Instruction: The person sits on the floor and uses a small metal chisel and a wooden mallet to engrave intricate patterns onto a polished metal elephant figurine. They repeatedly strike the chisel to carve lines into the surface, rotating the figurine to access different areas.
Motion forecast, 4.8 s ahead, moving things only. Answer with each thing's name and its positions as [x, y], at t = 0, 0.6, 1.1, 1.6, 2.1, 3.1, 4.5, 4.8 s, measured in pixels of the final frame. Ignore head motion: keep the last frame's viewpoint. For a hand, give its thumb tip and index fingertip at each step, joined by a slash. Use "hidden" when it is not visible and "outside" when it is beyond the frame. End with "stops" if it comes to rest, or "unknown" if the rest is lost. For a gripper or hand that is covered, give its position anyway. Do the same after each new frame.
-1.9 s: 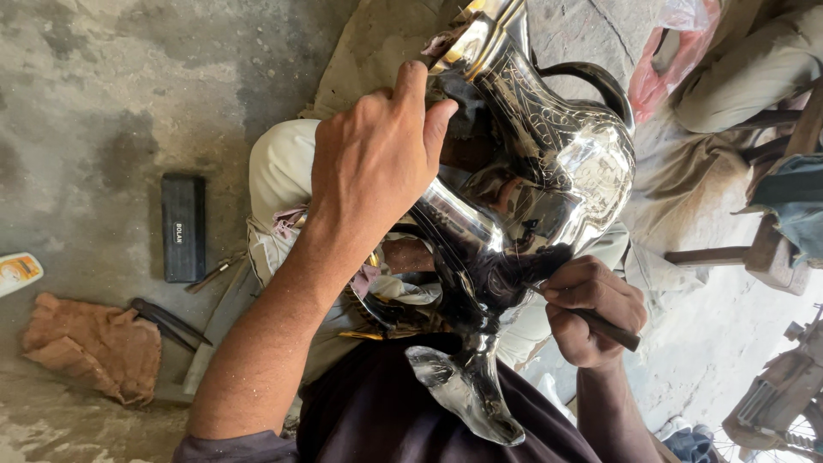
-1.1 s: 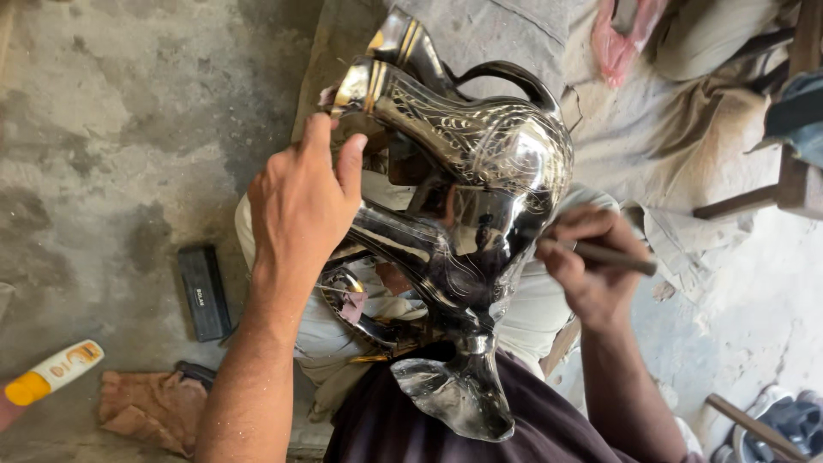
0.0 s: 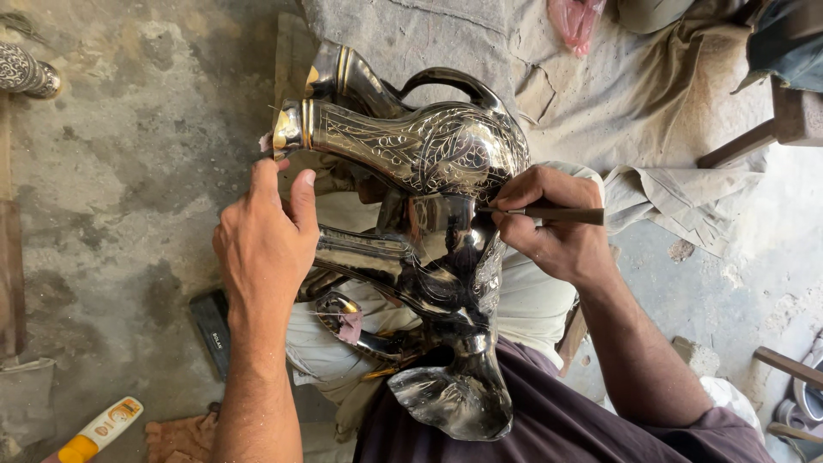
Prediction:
small metal engraving chisel: [543, 212] [546, 239] [542, 252] [542, 261] [538, 279] [526, 304] [532, 207] [530, 198]
right hand: [503, 215]/[506, 209] [506, 232]/[513, 230] [499, 244]/[509, 240] [506, 245]/[513, 245] [506, 258]/[513, 261] [490, 280]/[500, 287] [498, 203]/[494, 197] [490, 198]/[491, 192]

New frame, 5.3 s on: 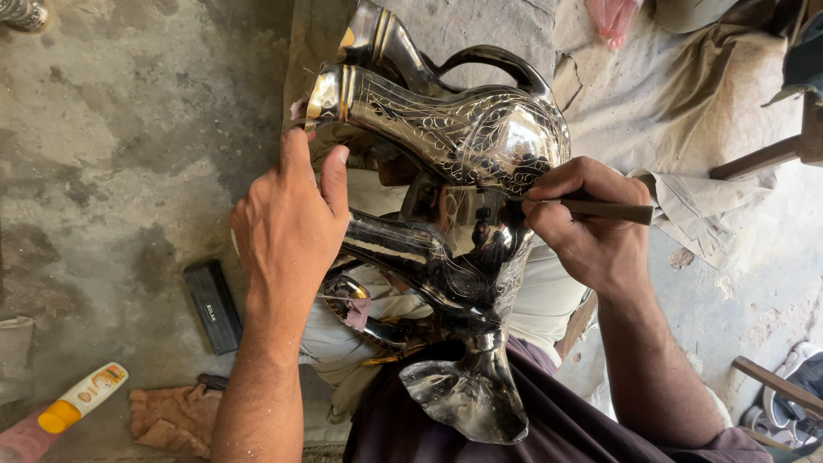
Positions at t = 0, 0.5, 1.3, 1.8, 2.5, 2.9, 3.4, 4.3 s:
small metal engraving chisel: [581, 207] [585, 220] [586, 239] [582, 251] [580, 256] [577, 265] [576, 291] [556, 298]
right hand: [543, 200]/[540, 200] [549, 208]/[543, 206] [546, 224]/[549, 225] [544, 234]/[548, 235] [533, 243]/[543, 245] [537, 250]/[542, 253] [543, 272]/[548, 270] [526, 270]/[531, 275]

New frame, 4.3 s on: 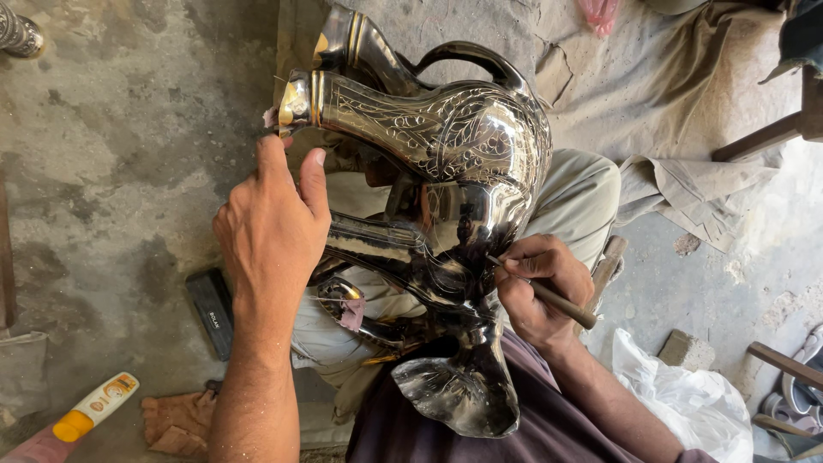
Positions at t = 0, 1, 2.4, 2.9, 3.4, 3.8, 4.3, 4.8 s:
polished metal elephant figurine: [464, 210] [464, 210] [451, 202] stops
small metal engraving chisel: [541, 291] [533, 304] [511, 205] [508, 211] [503, 222] stops
right hand: [511, 264]/[516, 269] [502, 284]/[510, 286] [495, 199]/[481, 192] [494, 205]/[480, 200] [487, 215]/[468, 216] [484, 219]/[471, 223] [488, 210]/[476, 214] [487, 211]/[475, 207]

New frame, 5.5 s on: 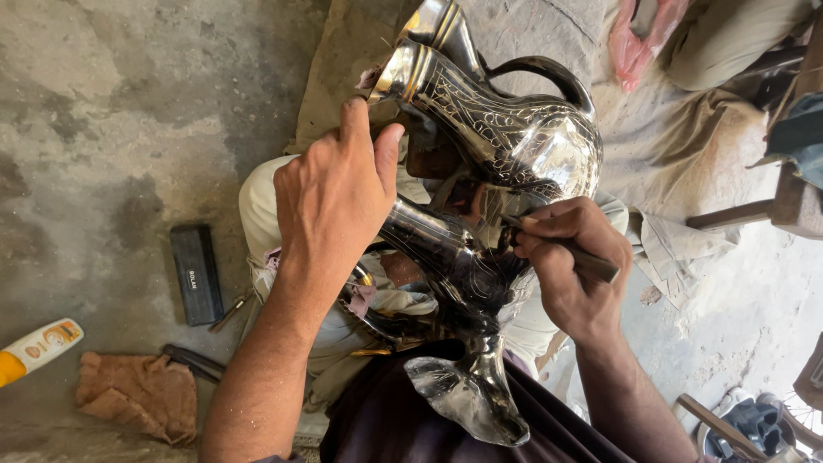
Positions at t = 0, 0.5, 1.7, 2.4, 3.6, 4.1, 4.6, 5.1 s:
small metal engraving chisel: [561, 247] [561, 253] [558, 260] [556, 264] [561, 267] [560, 267] [560, 273] [564, 284]
right hand: [547, 236]/[531, 236] [536, 249]/[526, 250] [542, 267]/[528, 265] [527, 260]/[530, 258] [533, 271]/[529, 268] [530, 269]/[533, 266] [535, 269]/[532, 268] [541, 279]/[537, 285]

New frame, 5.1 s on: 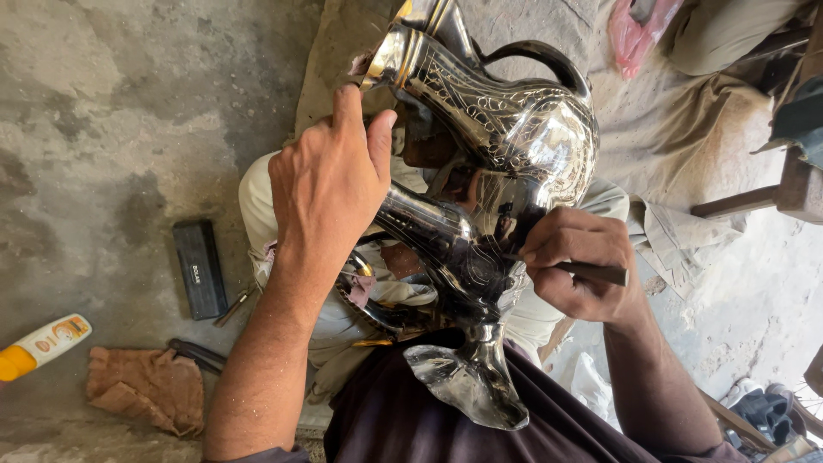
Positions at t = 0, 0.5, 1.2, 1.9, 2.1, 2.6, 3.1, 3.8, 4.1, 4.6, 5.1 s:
polished metal elephant figurine: [509, 201] [508, 201] [510, 200] [530, 223] [531, 232] [595, 184] [583, 177] [602, 168] [600, 166] [591, 161] [589, 159]
small metal engraving chisel: [567, 268] [567, 273] [575, 276] [533, 406] [536, 422] [704, 381] [771, 201] [728, 211] [702, 217] [692, 183] [692, 178]
left hand: [387, 117]/[351, 104] [387, 114]/[349, 109] [388, 113]/[351, 106] [404, 126]/[367, 147] [412, 132]/[372, 152] [467, 179]/[431, 182] [538, 324]/[508, 270] [505, 199]/[462, 169] [505, 197]/[464, 163] [497, 193]/[455, 163] [499, 193]/[455, 163]
right hand: [544, 263]/[540, 270] [546, 266]/[542, 269] [550, 276]/[547, 281] outside/[509, 414] [500, 451]/[503, 424] [684, 385]/[672, 348] outside/[756, 245] outside [670, 195]/[671, 183] [659, 173]/[664, 156] [653, 168]/[664, 163]

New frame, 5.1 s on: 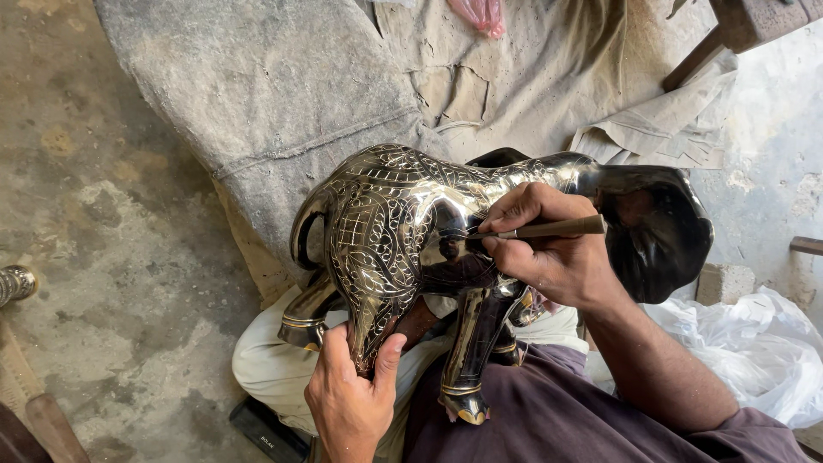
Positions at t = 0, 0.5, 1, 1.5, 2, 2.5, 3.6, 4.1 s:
small metal engraving chisel: [535, 230] [537, 228] [546, 245] [552, 257] [772, 316] [532, 291] [502, 281] [496, 290]
right hand: [497, 244]/[503, 234] [504, 245]/[503, 239] [510, 257]/[514, 254] [515, 269]/[524, 266] [722, 292]/[721, 275] [500, 282]/[506, 265] [469, 255]/[484, 249] [461, 270]/[470, 259]

